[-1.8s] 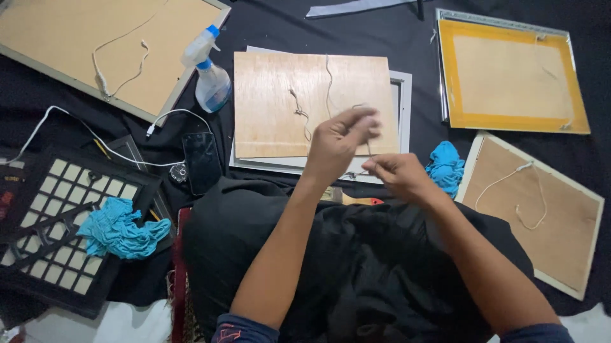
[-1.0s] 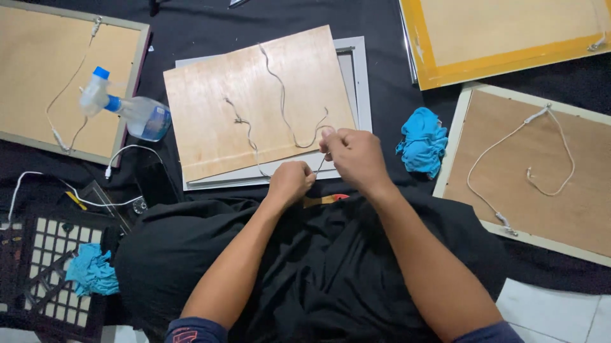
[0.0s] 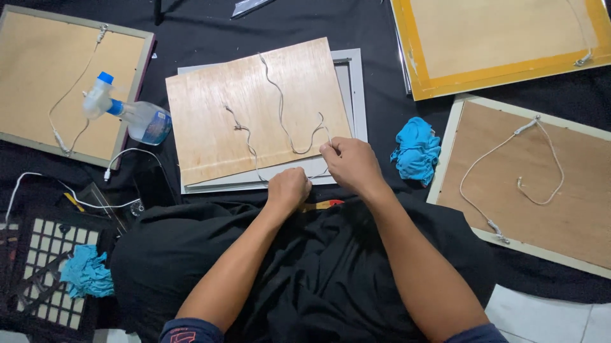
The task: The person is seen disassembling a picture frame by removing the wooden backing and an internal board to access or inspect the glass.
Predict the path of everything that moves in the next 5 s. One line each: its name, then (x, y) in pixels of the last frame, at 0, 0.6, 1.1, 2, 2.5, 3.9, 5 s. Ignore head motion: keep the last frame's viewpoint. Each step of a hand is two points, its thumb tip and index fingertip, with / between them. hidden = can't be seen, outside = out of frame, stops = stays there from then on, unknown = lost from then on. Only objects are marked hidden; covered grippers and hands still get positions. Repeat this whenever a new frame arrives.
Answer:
white hanging string: (296, 152) (293, 153) (291, 153) (304, 158) (249, 188) (494, 124) (449, 129)
left hand: (306, 184)/(298, 184) (302, 181)/(303, 176) (305, 186)/(302, 182) (299, 161)/(300, 155) (84, 259)/(97, 263) outside unknown
right hand: (326, 148)/(330, 163) (327, 149)/(324, 155) (325, 149)/(324, 156) (324, 161)/(331, 152) (317, 185)/(320, 186) outside/(603, 123) (361, 144)/(366, 131)

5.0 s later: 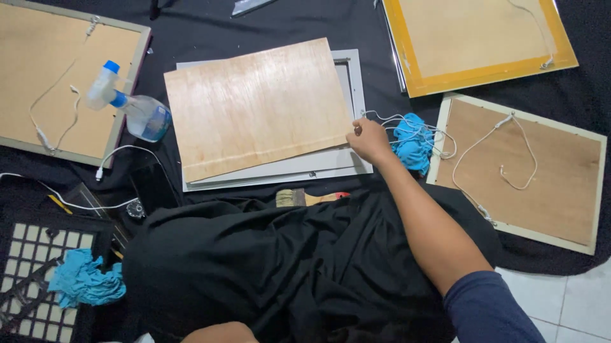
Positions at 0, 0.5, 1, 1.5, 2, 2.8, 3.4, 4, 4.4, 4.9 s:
plywood backing board: (258, 110) (262, 102) (272, 98) (297, 57) (307, 67) (406, 34) (444, 1) (446, 33) (435, 39) (435, 39)
off-white inner board: (320, 160) (320, 160) (320, 160) (320, 160) (320, 160) (320, 160) (271, 103) (274, 106) (268, 107) (281, 113)
right hand: (351, 137)/(354, 126) (344, 122)/(353, 121) (365, 105)/(357, 101) (410, 85)/(410, 82) (401, 79)/(401, 72) (482, 99)/(474, 88) (509, 102)/(500, 86) (468, 101)/(454, 102) (395, 120)/(406, 121) (378, 141)/(386, 140)

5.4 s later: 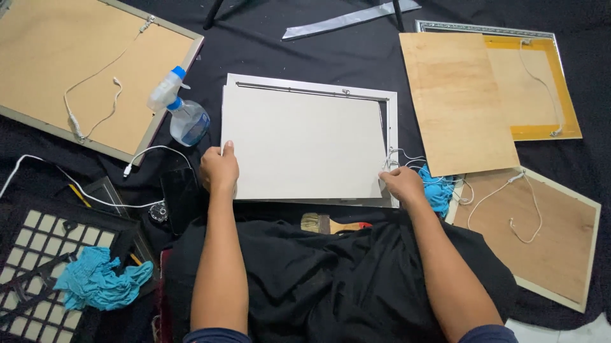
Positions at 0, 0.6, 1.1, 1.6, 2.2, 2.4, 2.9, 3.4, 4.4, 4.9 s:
white hanging string: (412, 162) (412, 162) (412, 162) (412, 162) (412, 162) (412, 162) (414, 162) (415, 163) (459, 182) (464, 187)
off-white inner board: (304, 144) (298, 141) (294, 137) stops
left hand: (228, 145)/(226, 153) (217, 140)/(218, 150) (212, 138)/(213, 148) (213, 141)/(214, 151) (215, 142)/(217, 152) (216, 142)/(216, 152) (214, 142)/(215, 152) (216, 142)/(215, 151) (218, 137)/(220, 154) (220, 139)/(222, 149)
right hand: (386, 179)/(387, 180) (382, 176)/(386, 181) (379, 179)/(380, 177) (377, 178)/(381, 177) (378, 179)/(383, 176) (379, 176)/(383, 174) (383, 180)/(381, 172) (385, 178)/(382, 171) (505, 195)/(509, 195) (386, 168)/(385, 158)

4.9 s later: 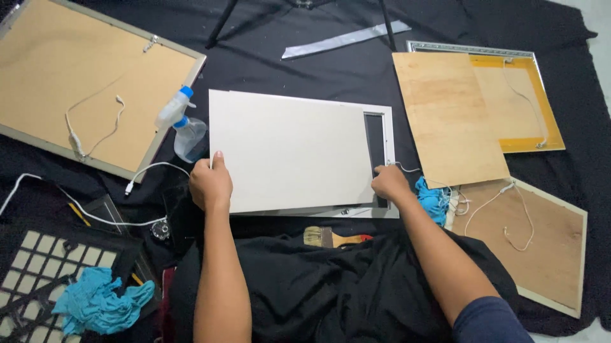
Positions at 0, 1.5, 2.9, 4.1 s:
left hand: (216, 155)/(217, 166) (213, 157)/(212, 166) (220, 156)/(216, 159) (228, 158)/(222, 158)
right hand: (378, 181)/(376, 171) (364, 170)/(376, 168) (371, 173)/(378, 171) (386, 174)/(392, 173)

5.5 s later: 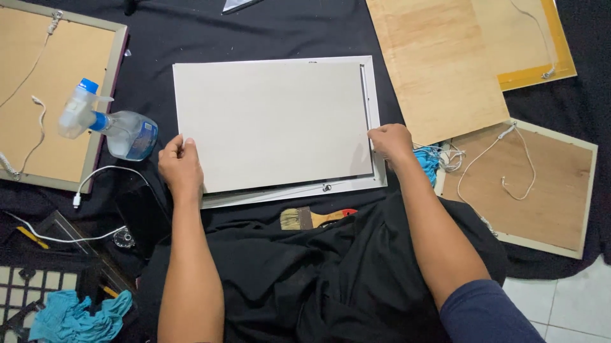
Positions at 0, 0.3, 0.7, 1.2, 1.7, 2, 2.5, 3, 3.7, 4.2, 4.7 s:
off-white inner board: (275, 125) (274, 123) (275, 124) (278, 128) (281, 125) (283, 129) (280, 130) (264, 115) (263, 110) (263, 104) (285, 68)
white picture frame with glass: (282, 130) (281, 128) (281, 128) (281, 128) (285, 125) (290, 130) (288, 127) (289, 128) (287, 125) (290, 121) (290, 144)
left hand: (191, 142)/(184, 138) (199, 142)/(183, 136) (198, 141)/(185, 137) (197, 144)/(188, 142) (194, 142)/(191, 144) (196, 144)/(194, 150) (196, 143)/(193, 148) (183, 142)/(185, 147) (185, 140)/(187, 144) (180, 133)/(178, 127) (180, 130)/(184, 116)
right hand: (372, 136)/(375, 135) (372, 135)/(376, 134) (374, 136)/(376, 135) (374, 136)/(376, 136) (376, 135)/(374, 137) (380, 136)/(378, 137) (372, 138)/(379, 132) (367, 143)/(376, 129) (368, 137)/(384, 131) (365, 129)/(386, 120) (413, 102)/(420, 91)

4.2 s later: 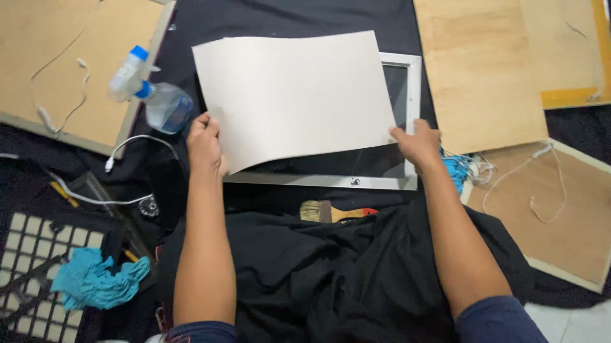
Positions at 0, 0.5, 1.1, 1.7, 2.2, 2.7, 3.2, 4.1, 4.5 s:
off-white inner board: (298, 97) (324, 63) (482, 76) (469, 78) stops
white picture frame with glass: (320, 116) (320, 139) (315, 124) (319, 114) stops
left hand: (213, 119)/(212, 113) (216, 116)/(221, 103) (220, 141)/(209, 134) (215, 149)/(213, 148) (226, 143)/(217, 149) (223, 135)/(222, 159) (222, 135)/(231, 137) (212, 121)/(232, 136) (214, 122)/(233, 135)
right hand: (395, 130)/(417, 123) (449, 107)/(458, 96) (520, 142)/(516, 134) (402, 147)/(412, 147) (399, 141)/(413, 143) (403, 141)/(410, 144) (404, 141)/(407, 147) stops

